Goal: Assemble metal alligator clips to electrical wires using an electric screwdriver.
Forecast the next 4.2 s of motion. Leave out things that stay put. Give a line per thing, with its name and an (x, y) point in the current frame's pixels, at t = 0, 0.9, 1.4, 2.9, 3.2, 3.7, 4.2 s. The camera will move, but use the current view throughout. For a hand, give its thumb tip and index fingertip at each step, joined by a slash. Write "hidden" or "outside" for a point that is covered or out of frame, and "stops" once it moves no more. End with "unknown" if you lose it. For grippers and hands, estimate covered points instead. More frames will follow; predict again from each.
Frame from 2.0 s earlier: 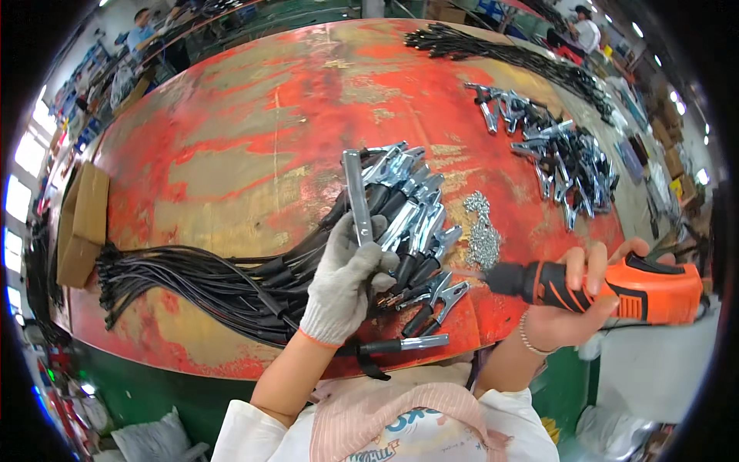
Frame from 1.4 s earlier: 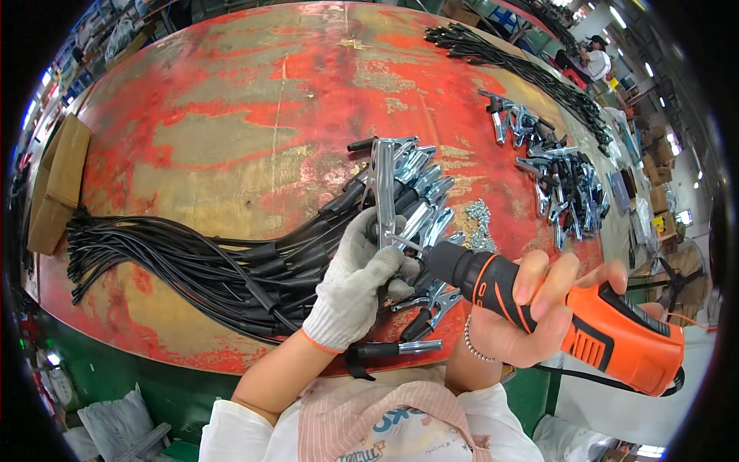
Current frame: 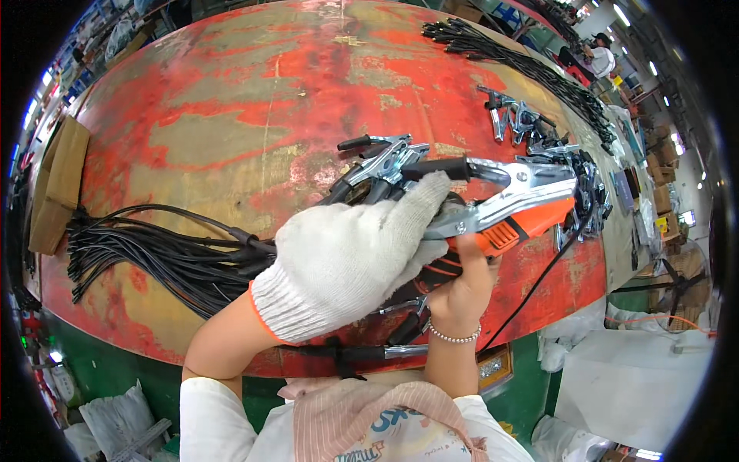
orange electric screwdriver: (502, 234) (533, 272) (539, 289) (465, 248) (460, 250) (557, 309) (570, 349)
metal alligator clip with black cable: (508, 191) (348, 67) stops
metal alligator clip with black cable: hidden hidden hidden (416, 232) (409, 227) (406, 205) (416, 212)
left hand: (415, 248)/(423, 189) (337, 243)/(344, 200) (351, 227)/(351, 188) (385, 313)/(368, 248) (389, 313)/(368, 248) (403, 282)/(382, 234) (408, 281)/(394, 229)
right hand: (467, 234)/(475, 210) (542, 263)/(537, 246) (543, 281)/(542, 267) (411, 277)/(445, 220) (402, 281)/(432, 225) (521, 316)/(564, 263) (582, 371)/(631, 347)

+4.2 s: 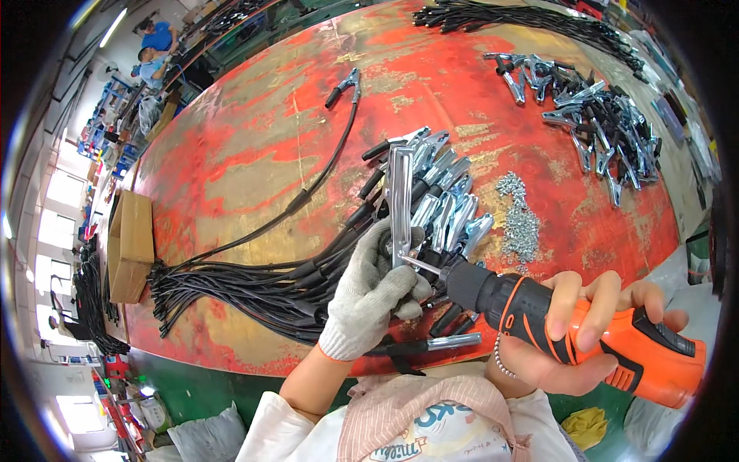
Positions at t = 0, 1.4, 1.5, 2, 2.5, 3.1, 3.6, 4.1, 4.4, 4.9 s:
orange electric screwdriver: (583, 329) (468, 228) (483, 229) (564, 252) (572, 262) (578, 265) (566, 266) (430, 233) (419, 229) (568, 324)
metal alligator clip with black cable: (401, 206) (430, 201) (389, 161) (286, 140) stops
metal alligator clip with black cable: hidden hidden hidden hidden (410, 234) (407, 202) (407, 198) (340, 223) (338, 230) (357, 206)
left hand: (412, 272)/(400, 225) (392, 275)/(380, 218) (368, 247)/(341, 189) (351, 201)/(347, 183) (387, 284)/(389, 251) (391, 259)/(387, 234) (384, 266)/(375, 255) (346, 298)/(352, 250) (354, 304)/(357, 253) (378, 267)/(368, 225)
right hand: (594, 361)/(675, 320) (404, 263)/(433, 210) (441, 235)/(459, 206) (567, 240)/(567, 222) (579, 251)/(578, 226) (587, 257)/(591, 231) (536, 275)/(550, 235) (370, 269)/(398, 208) (365, 274)/(387, 208) (591, 354)/(673, 316)

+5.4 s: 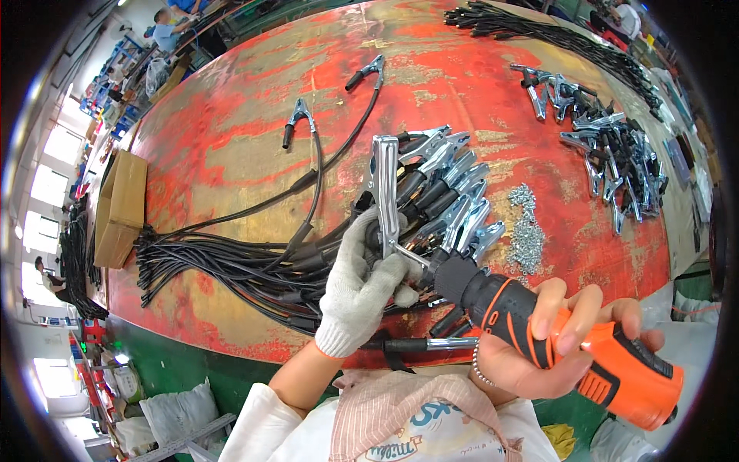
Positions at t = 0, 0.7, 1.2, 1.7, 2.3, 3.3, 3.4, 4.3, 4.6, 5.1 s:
orange electric screwdriver: (572, 341) (586, 367) (462, 219) (531, 232) (574, 253) (560, 282) (560, 281) (484, 243) (480, 235) (532, 249)
metal alligator clip with black cable: (386, 194) (365, 166) (453, 251) (305, 70) (333, 118) stops
metal alligator clip with black cable: hidden hidden hidden hidden hidden (457, 278) (454, 267) (430, 215) (425, 215) (411, 197)
left hand: (398, 258)/(382, 216) (361, 251)/(335, 208) (396, 300)/(383, 250) (309, 95)/(301, 85) (398, 240)/(404, 226) (417, 314)/(411, 280) (410, 296)/(413, 274) (400, 293)/(400, 241) (406, 291)/(409, 247) (404, 259)/(398, 215)
right hand: (582, 368)/(652, 337) (586, 380)/(660, 339) (414, 286)/(426, 224) (507, 237)/(527, 202) (567, 252)/(571, 224) (518, 292)/(545, 249) (516, 289)/(541, 252) (423, 261)/(456, 216) (415, 262)/(435, 229) (482, 251)/(513, 223)

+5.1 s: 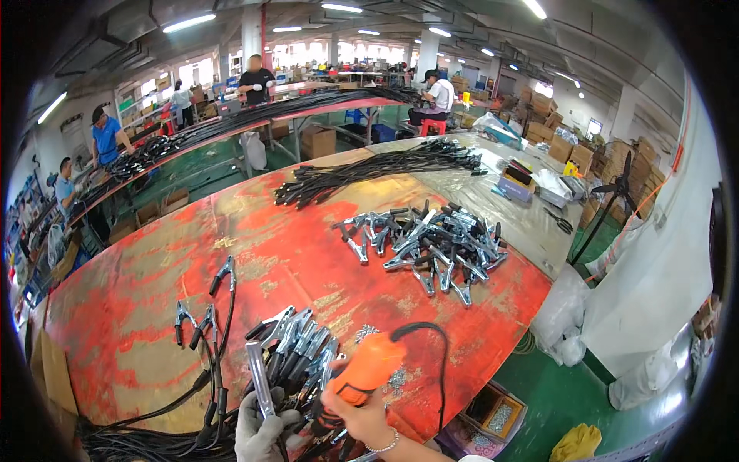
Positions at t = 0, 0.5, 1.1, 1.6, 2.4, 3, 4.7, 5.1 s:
orange electric screwdriver: (360, 375) (410, 411) (395, 409) (389, 424) (358, 381) (407, 366) (318, 390) (313, 390)
metal alligator clip with black cable: (260, 379) (291, 368) (284, 365) (297, 368) (166, 370) (201, 320) stops
left hand: (276, 416)/(265, 390) (289, 413)/(280, 391) (287, 411)/(269, 388) (295, 411)/(283, 390) (213, 401)/(183, 371) (297, 392)/(285, 397) (273, 439)/(267, 413) (284, 441)/(277, 410)
right hand: (323, 393)/(338, 366) (394, 428)/(487, 362) (383, 414)/(462, 367) (398, 447)/(459, 396) (343, 389)/(342, 376) (405, 359)/(412, 331) (291, 415)/(299, 380) (286, 420)/(288, 384)

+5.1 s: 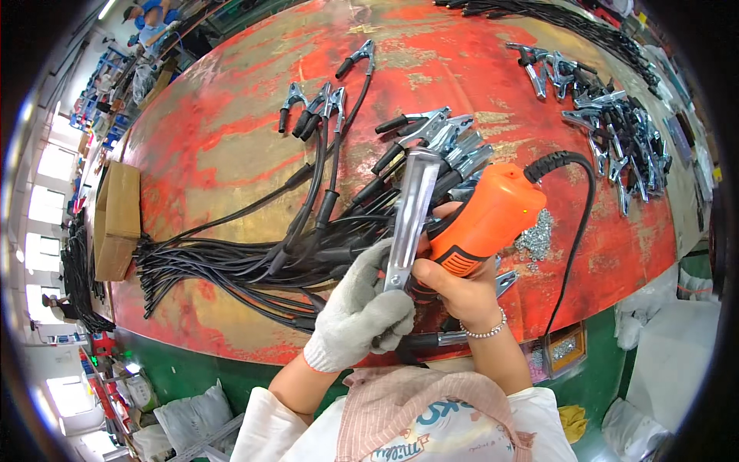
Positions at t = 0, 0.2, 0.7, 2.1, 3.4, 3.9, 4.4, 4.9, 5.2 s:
orange electric screwdriver: (473, 231) (500, 232) (594, 318) (481, 260) (590, 259) (606, 292) (582, 275) (513, 233) (465, 213)
metal alligator clip with black cable: (411, 219) (390, 199) (408, 197) (419, 300) (300, 125) stops
metal alligator clip with black cable: hidden hidden hidden hidden (494, 232) (485, 247) (482, 246) (398, 177) (402, 187)
left hand: (403, 300)/(403, 244) (403, 278)/(399, 230) (418, 264)/(404, 216) (378, 334)/(365, 278) (438, 228)/(443, 212) (439, 236)/(435, 223) (426, 287)/(428, 254) (382, 253)/(373, 233) (378, 268)/(371, 211)
right hand: (416, 265)/(437, 209) (444, 249)/(487, 189) (597, 342)/(668, 290) (411, 315)/(429, 258) (601, 252)/(600, 218) (610, 296)/(616, 248) (539, 279)/(563, 232) (458, 242)/(487, 198) (404, 228)/(433, 186)

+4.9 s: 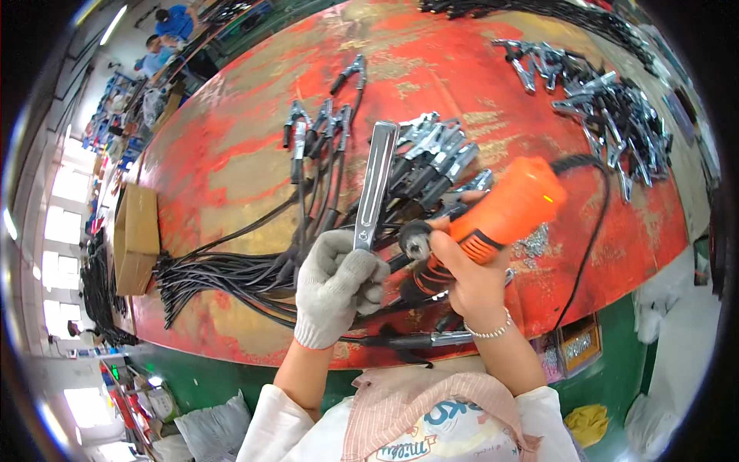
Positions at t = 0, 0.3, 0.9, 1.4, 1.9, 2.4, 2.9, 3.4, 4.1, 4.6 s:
orange electric screwdriver: (491, 229) (441, 213) (455, 211) (567, 305) (568, 307) (546, 309) (551, 266) (443, 222) (570, 228) (583, 250)
metal alligator clip with black cable: (375, 185) (379, 194) (362, 190) (390, 182) (386, 179) (386, 176) (357, 163) (414, 207) (302, 118) (310, 121)
left hand: (365, 256)/(360, 238) (360, 269)/(357, 219) (370, 260)/(370, 218) (398, 243)/(390, 208) (394, 238)/(385, 202) (394, 229)/(382, 197) (345, 238)/(311, 200) (377, 274)/(345, 229) (318, 132)/(302, 132) (409, 235)/(402, 219)
right hand: (434, 241)/(464, 198) (384, 232)/(410, 191) (393, 231)/(424, 177) (585, 343)/(674, 299) (595, 313)/(667, 274) (504, 341)/(657, 318) (472, 273)/(509, 236) (386, 260)/(403, 205) (562, 225)/(570, 197) (568, 244)/(591, 201)

